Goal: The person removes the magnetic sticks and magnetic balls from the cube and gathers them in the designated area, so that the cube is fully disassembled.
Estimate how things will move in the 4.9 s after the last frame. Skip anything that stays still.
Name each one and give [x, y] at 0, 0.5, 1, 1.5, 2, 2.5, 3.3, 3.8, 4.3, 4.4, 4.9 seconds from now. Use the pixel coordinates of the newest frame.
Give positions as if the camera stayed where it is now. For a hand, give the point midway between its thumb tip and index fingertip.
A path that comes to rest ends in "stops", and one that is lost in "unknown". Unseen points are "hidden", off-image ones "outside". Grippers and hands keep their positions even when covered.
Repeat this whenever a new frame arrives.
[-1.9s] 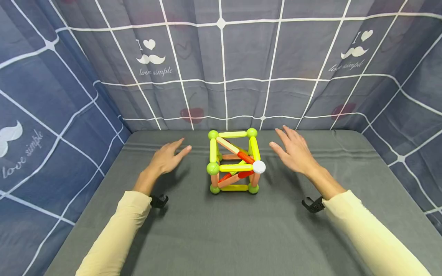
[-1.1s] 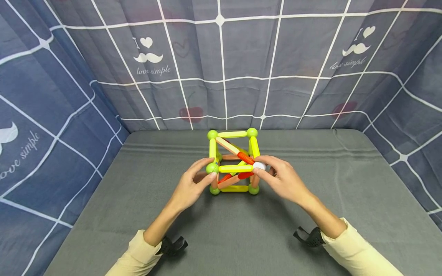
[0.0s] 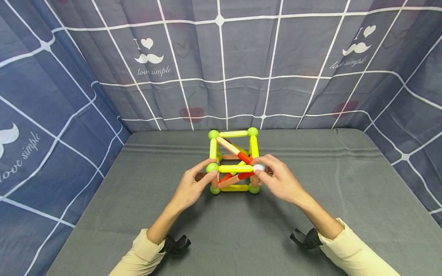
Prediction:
white magnetic ball: [259, 168] [258, 170] [267, 165] [268, 165] [277, 167] [290, 171] [292, 183] [289, 186] [291, 189] [292, 189] [299, 187]
short red magnetic stick: [245, 158] [243, 160] [253, 154] [255, 155] [262, 157] [278, 160] [282, 172] [279, 175] [277, 183] [278, 182] [284, 185]
short red magnetic stick: [245, 176] [245, 178] [254, 170] [255, 171] [261, 173] [275, 174] [282, 182] [281, 185] [283, 188] [284, 187] [292, 179]
right hand: [252, 170] [250, 173] [260, 165] [262, 165] [270, 166] [284, 168] [287, 181] [284, 185] [285, 189] [286, 189] [293, 189]

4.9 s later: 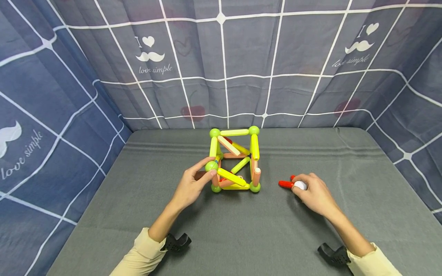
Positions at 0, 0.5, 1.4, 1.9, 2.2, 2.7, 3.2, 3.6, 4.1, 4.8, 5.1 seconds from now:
white magnetic ball: [300, 186] [301, 185] [299, 186] [298, 183] [297, 177] [295, 156] [286, 158] stops
short red magnetic stick: [285, 184] [287, 186] [297, 196] [297, 194] stops
short red magnetic stick: [293, 178] [294, 179] [318, 177] [327, 182] stops
right hand: [294, 188] [295, 188] [291, 188] [291, 182] [293, 177] [293, 157] [285, 158] [285, 158] [287, 156] [291, 170] [291, 180]

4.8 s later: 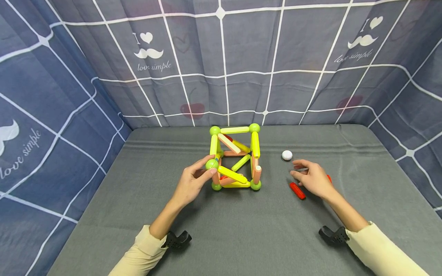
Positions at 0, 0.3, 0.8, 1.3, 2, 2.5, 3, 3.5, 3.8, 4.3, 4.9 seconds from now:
short red magnetic stick: [297, 191] [297, 191] [296, 191] [290, 176] stops
short red magnetic stick: [329, 178] [329, 178] [329, 178] [329, 178] [329, 178] [329, 178] [329, 178] [325, 180] [319, 182] [297, 177] [295, 176]
right hand: [292, 168] [292, 178] [289, 188] [288, 173] [288, 172] [299, 171] [322, 174] [321, 181] [316, 180] [297, 175] [294, 175]

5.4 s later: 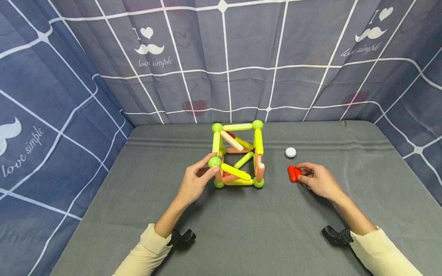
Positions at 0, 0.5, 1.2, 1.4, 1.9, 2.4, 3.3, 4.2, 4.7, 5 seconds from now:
long peach magnetic stick: [260, 172] [260, 172] [258, 171] [259, 171] [261, 172] [267, 174] [287, 191] [297, 204] stops
right hand: [299, 174] [294, 172] [255, 177] [254, 177] [259, 180] [264, 185] [283, 187] [290, 197] stops

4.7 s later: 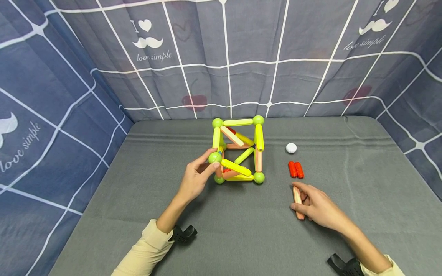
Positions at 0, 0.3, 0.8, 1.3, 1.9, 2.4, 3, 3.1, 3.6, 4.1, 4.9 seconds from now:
long yellow magnetic stick: [260, 137] [260, 137] [260, 137] [260, 137] [259, 138] [261, 148] [265, 164] [268, 167] [283, 183] [302, 193] [305, 199]
right hand: [290, 196] [291, 196] [291, 194] [277, 160] [259, 142] [262, 147] [264, 161] [266, 163] [281, 177] [299, 187] [301, 194]

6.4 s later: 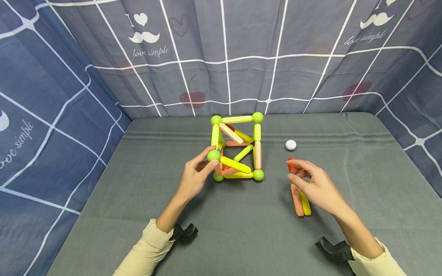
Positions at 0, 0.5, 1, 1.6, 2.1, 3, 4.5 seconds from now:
long yellow magnetic stick: [235, 164] [235, 164] [235, 165] [235, 165] [237, 161] [254, 165] [304, 184]
right hand: [286, 172] [248, 170] [239, 172] [238, 171] [240, 166] [255, 165] [301, 178]

